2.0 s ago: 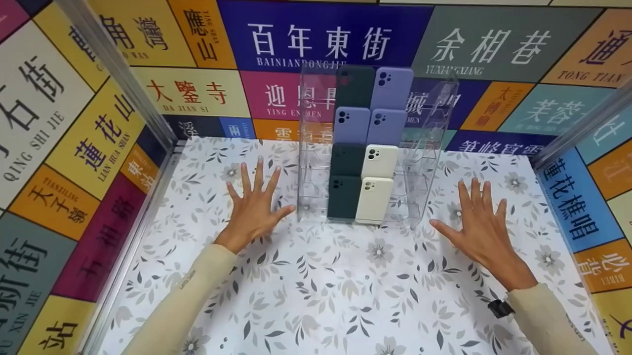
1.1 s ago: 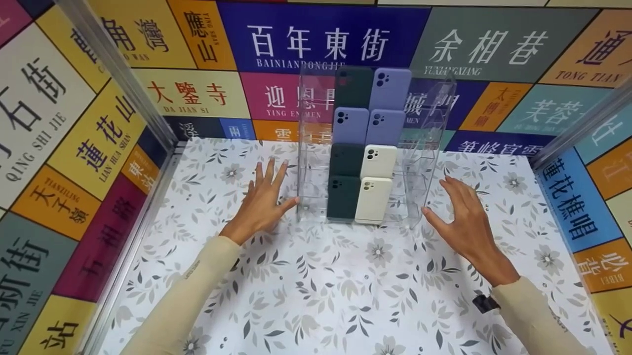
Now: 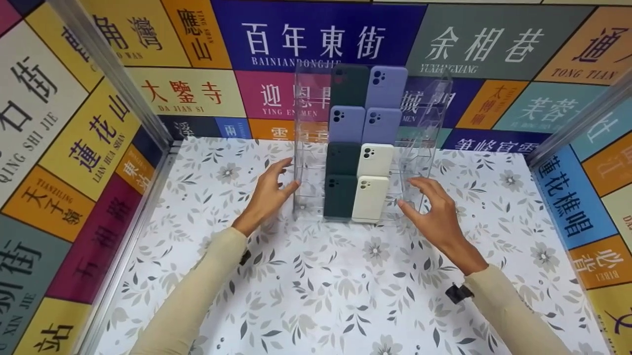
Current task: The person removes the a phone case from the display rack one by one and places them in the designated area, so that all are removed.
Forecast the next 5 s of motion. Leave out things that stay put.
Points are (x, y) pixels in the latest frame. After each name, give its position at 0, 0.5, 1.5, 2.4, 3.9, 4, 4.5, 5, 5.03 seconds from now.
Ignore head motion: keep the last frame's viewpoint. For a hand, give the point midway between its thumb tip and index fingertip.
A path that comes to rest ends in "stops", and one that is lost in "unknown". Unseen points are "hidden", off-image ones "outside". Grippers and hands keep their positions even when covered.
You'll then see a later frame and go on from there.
cream phone case: (369, 199) (369, 199) (369, 199) (370, 200) (359, 216) (355, 219) (332, 233) (313, 244) (312, 245)
left hand: (302, 165) (302, 156) (302, 133) (305, 128) stops
right hand: (410, 187) (402, 185) (393, 184) (389, 181) (380, 195) (375, 197) (351, 208) (331, 217) (330, 217)

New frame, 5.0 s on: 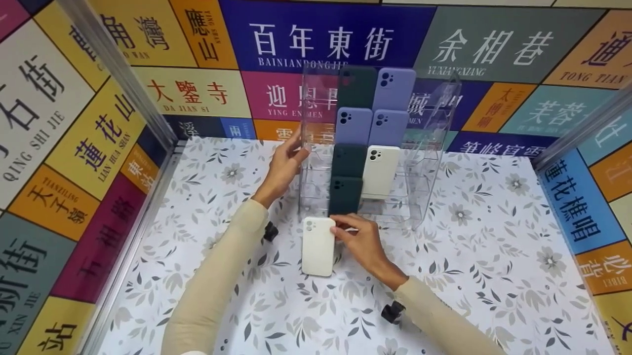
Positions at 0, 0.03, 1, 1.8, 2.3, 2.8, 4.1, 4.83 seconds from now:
cream phone case: (318, 247) (317, 247) (300, 260) (295, 263) stops
right hand: (337, 219) (335, 219) (316, 228) (313, 232) (314, 233) (329, 230) (372, 192) (366, 181)

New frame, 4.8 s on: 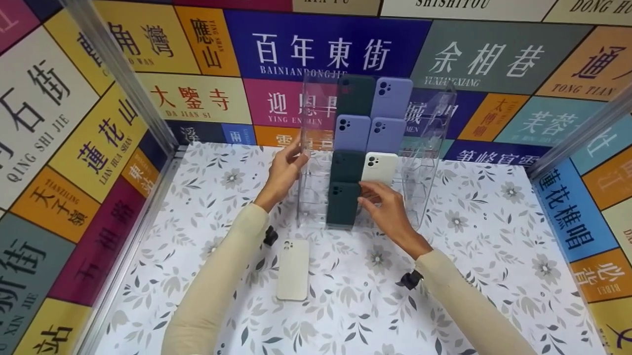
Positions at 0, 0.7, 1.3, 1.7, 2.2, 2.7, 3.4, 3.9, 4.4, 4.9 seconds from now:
cream phone case: (293, 269) (293, 269) (293, 269) (293, 269) (293, 269) (293, 269) (281, 268) (275, 269) stops
dark green phone case: (343, 204) (342, 206) (347, 211) (338, 239) (329, 261) (322, 270) (311, 268) (305, 267) stops
right hand: (364, 187) (362, 187) (370, 194) (357, 217) (350, 231) (340, 239) (329, 238) (322, 239) (333, 230) (353, 217)

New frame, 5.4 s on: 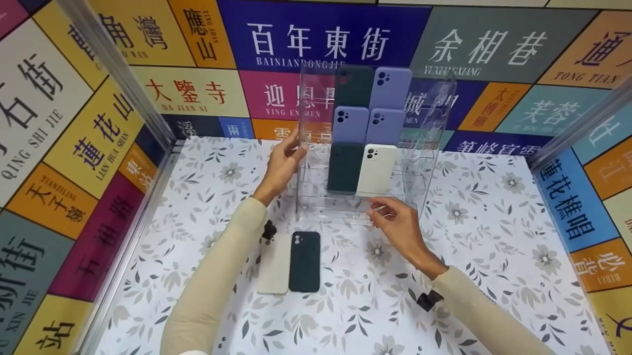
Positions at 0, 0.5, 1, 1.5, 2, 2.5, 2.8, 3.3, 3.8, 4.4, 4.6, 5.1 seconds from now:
cream phone case: (376, 170) (376, 170) (376, 170) (376, 170) (376, 170) (377, 173) (383, 169) (384, 185) (376, 212) (366, 235) (362, 240) (349, 253)
right hand: (374, 201) (392, 190) (405, 173) (405, 157) (400, 148) (400, 151) (408, 150) (410, 165) (397, 191) (386, 210) (381, 214) (368, 224)

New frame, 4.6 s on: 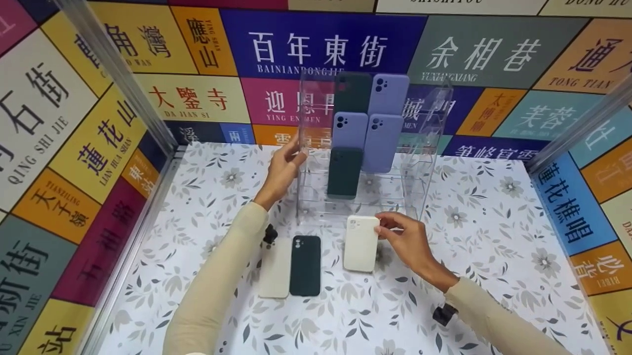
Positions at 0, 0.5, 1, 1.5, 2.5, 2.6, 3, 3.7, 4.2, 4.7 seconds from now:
cream phone case: (361, 244) (349, 257) (342, 263) (336, 267) stops
left hand: (310, 136) (310, 136) (309, 136) (310, 136) (309, 135) (309, 135) (309, 135) (310, 135) (310, 156) (310, 161)
right hand: (381, 218) (368, 228) (360, 234) (353, 236) (358, 234) (361, 231) (375, 224) (390, 212) (395, 202) (389, 182)

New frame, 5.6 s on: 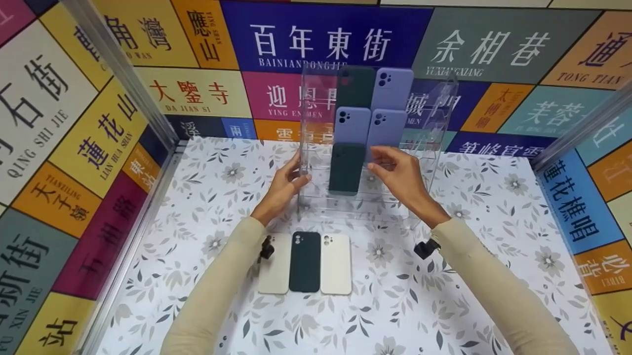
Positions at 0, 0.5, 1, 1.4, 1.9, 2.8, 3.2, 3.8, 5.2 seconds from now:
dark green phone case: (347, 168) (346, 167) (346, 172) (361, 168) (379, 181) (387, 222) (383, 233) (374, 255) (366, 266)
right hand: (375, 153) (369, 149) (368, 152) (388, 148) (405, 161) (411, 202) (405, 209) (394, 225) (382, 234)

